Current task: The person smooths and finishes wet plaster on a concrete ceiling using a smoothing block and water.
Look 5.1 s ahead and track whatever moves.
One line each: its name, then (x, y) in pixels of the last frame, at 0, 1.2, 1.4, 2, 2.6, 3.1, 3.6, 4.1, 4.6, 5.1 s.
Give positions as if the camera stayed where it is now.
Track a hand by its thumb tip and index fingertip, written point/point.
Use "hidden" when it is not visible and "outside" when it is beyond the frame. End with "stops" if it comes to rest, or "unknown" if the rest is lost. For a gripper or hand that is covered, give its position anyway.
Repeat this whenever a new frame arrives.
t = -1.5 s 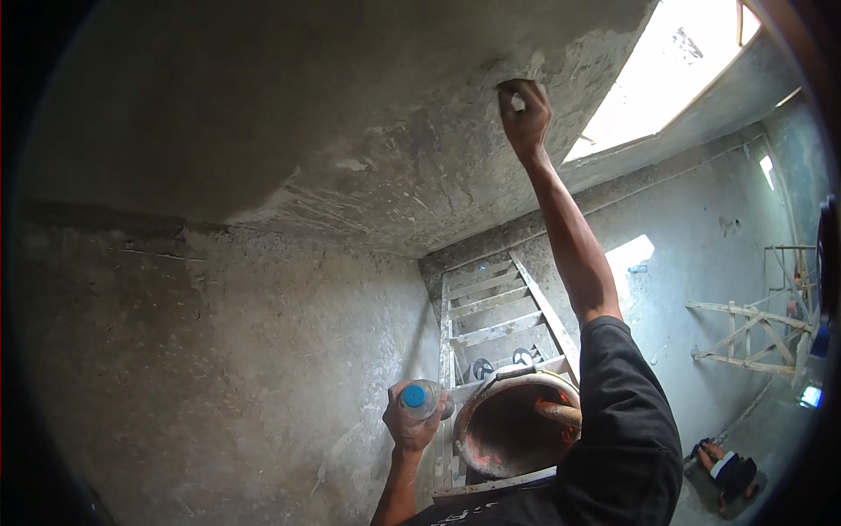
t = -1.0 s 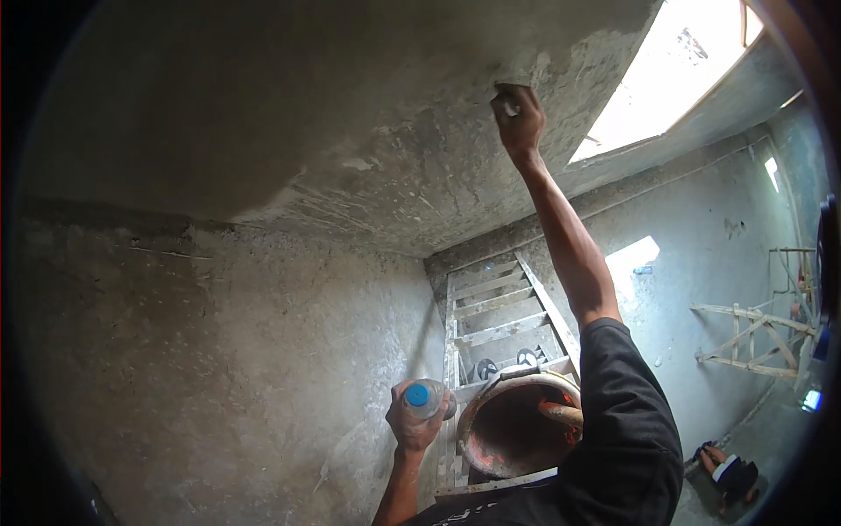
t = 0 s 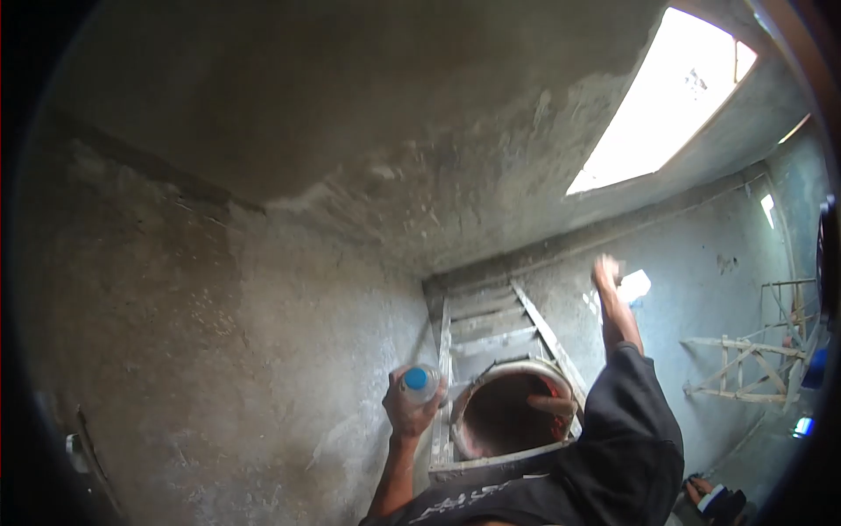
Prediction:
clear plastic water bottle with blue cap: (420, 384) (478, 425) (482, 421) (512, 414) (444, 419) (384, 403) (372, 384) (378, 380) stops
small plaster-covered smoothing block: (610, 267) (544, 344) (546, 337) (677, 312) (646, 358) (603, 301) (379, 126) (368, 151) (388, 153) (401, 151)
left hand: (445, 382)/(416, 371) (526, 408)/(499, 380) (533, 409)/(505, 379) (549, 410)/(519, 378) (466, 413)/(425, 393) (408, 402)/(369, 386) (391, 380)/(358, 369) (397, 376)/(366, 367) stops
right hand: (595, 267)/(598, 263) (538, 356)/(532, 336) (538, 350)/(535, 327) (674, 340)/(672, 328) (649, 352)/(649, 346) (598, 292)/(601, 295) (380, 132)/(369, 121) (380, 148)/(353, 152) (401, 153)/(374, 158) (416, 153)/(390, 160)

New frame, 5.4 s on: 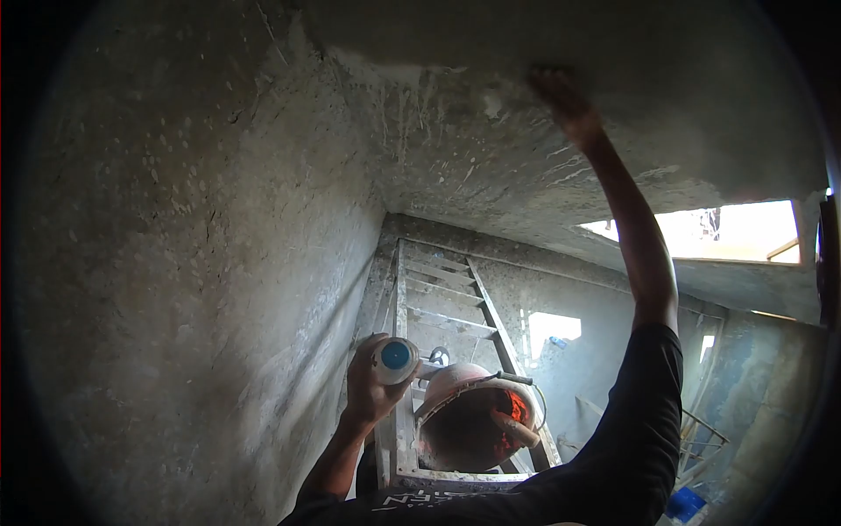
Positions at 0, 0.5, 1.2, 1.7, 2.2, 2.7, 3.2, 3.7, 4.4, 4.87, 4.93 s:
small plaster-covered smoothing block: (548, 79) (566, 33) (509, 97) (484, 72) (473, 48) (549, 56) (479, 87) (490, 90) (511, 21) (475, 40) (482, 40)
right hand: (557, 97)/(536, 78) (557, 68)/(540, 46) (520, 110)/(497, 94) (499, 94)/(475, 72) (478, 68)/(470, 40) (548, 83)/(531, 59) (497, 98)/(473, 76) (495, 101)/(471, 87) (504, 55)/(479, 33) (483, 72)/(453, 52) (489, 73)/(460, 54)

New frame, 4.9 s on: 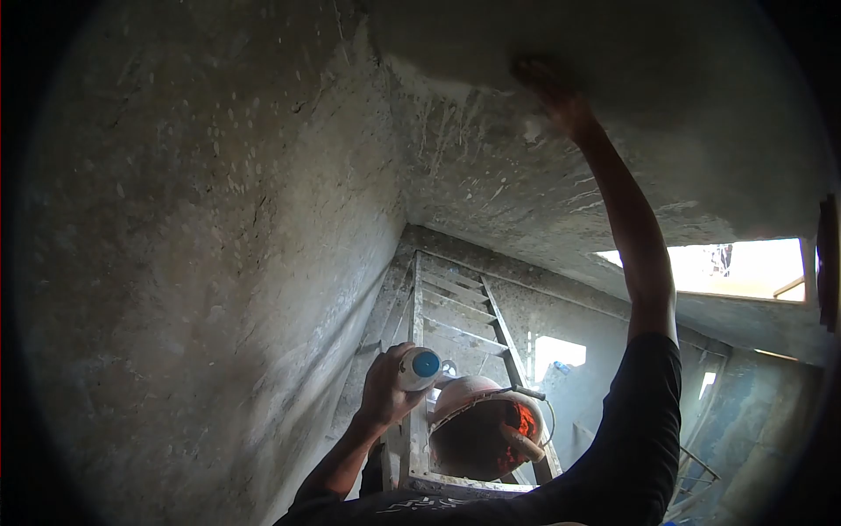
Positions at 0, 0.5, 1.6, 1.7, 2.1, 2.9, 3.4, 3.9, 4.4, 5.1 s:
clear plastic water bottle with blue cap: (418, 368) (417, 365) (483, 463) (468, 472) (366, 449) (342, 429) (338, 426) (342, 425) (343, 425) (351, 430)
small plaster-covered smoothing block: (532, 68) (516, 289) (635, 380) (617, 391) (575, 423) (466, 425) hidden hidden hidden (462, 428)
right hand: (534, 101)/(512, 80) (524, 275)/(521, 259) (630, 389)/(630, 380) (609, 383)/(613, 383) (570, 427)/(568, 414) (461, 425)/(460, 422) (467, 424)/(467, 423) (458, 416)/(460, 414) (460, 412)/(463, 408) (463, 431)/(454, 422)

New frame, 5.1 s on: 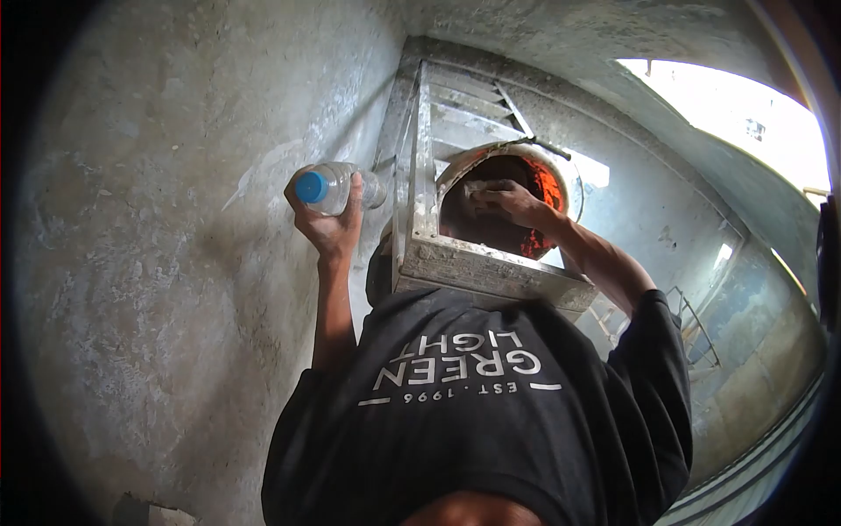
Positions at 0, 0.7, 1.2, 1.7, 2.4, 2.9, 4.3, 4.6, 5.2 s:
clear plastic water bottle with blue cap: (336, 188) (358, 197) (338, 160) (330, 145) stops
small plaster-covered smoothing block: (478, 199) (546, 114) outside hidden outside hidden outside outside hidden
left hand: (357, 177)/(314, 168) (390, 192)/(338, 170) (364, 156)/(318, 138) (354, 139)/(318, 127) unknown
right hand: (479, 200)/(468, 192) (558, 106)/(547, 95) outside unknown

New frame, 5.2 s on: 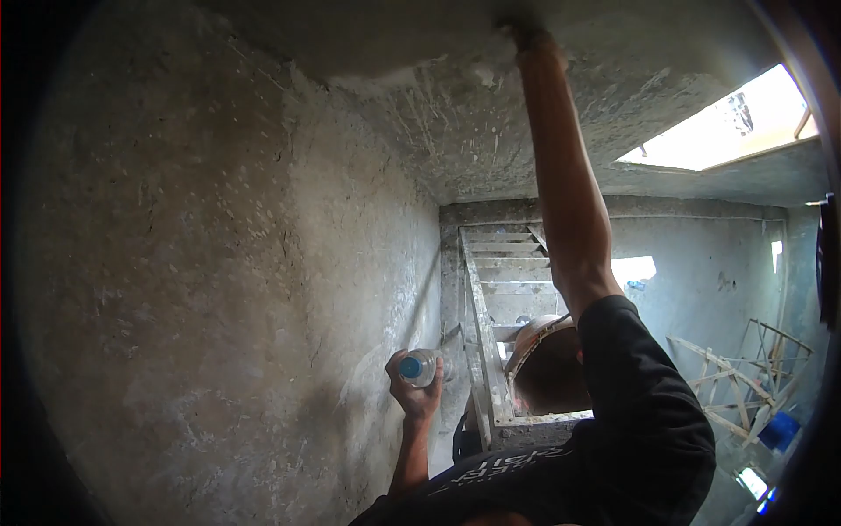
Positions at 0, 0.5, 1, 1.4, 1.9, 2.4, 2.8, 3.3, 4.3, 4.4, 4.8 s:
clear plastic water bottle with blue cap: (420, 368) (422, 365) (420, 365) (422, 364) (425, 362) (430, 358) (430, 355) (439, 351) (456, 342) stops
small plaster-covered smoothing block: (519, 32) (511, 41) (503, 42) (534, 54) (554, 54) (568, 60) (565, 69) (596, 89) (637, 64) (613, 64) (671, 78)
right hand: (545, 28)/(538, 30) (507, 33)/(509, 31) (494, 41)/(503, 28) (524, 52)/(534, 41) (545, 50)/(556, 42) (558, 56)/(586, 65) (556, 59)/(585, 66) (594, 75)/(608, 79) (630, 65)/(640, 60) (612, 69)/(621, 62) (660, 70)/(673, 66)

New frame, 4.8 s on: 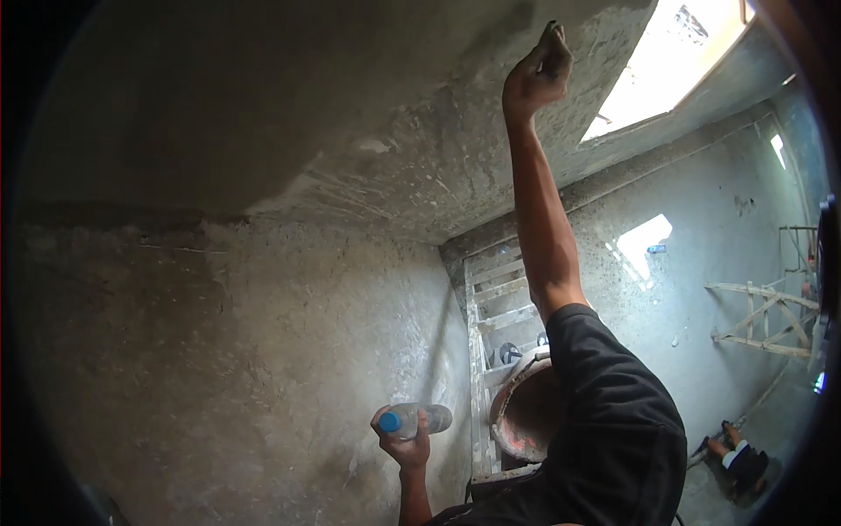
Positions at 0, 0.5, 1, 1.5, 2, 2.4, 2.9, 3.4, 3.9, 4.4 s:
clear plastic water bottle with blue cap: (411, 421) (414, 418) (415, 422) (429, 457) (474, 483) (517, 496) (515, 502) (506, 491) (511, 493) (490, 509)
small plaster-covered smoothing block: (555, 42) (530, 87) (496, 111) (632, 256) (675, 338) (657, 366) (655, 376) (717, 347) (710, 334) (659, 363)
left hand: (423, 413)/(392, 410) (429, 411)/(397, 406) (429, 415)/(397, 410) (441, 449)/(404, 446) (490, 474)/(449, 469) (537, 486)/(496, 485) (536, 492)/(492, 491) (523, 483)/(484, 481) (527, 484)/(482, 481) (511, 498)/(463, 499)
right hand: (538, 39)/(548, 26) (523, 85)/(527, 73) (499, 107)/(500, 97) (654, 251)/(649, 241) (695, 337)/(687, 316) (664, 376)/(664, 342) (666, 371)/(658, 350) (721, 320)/(721, 319) (719, 336)/(717, 320) (673, 357)/(668, 342)

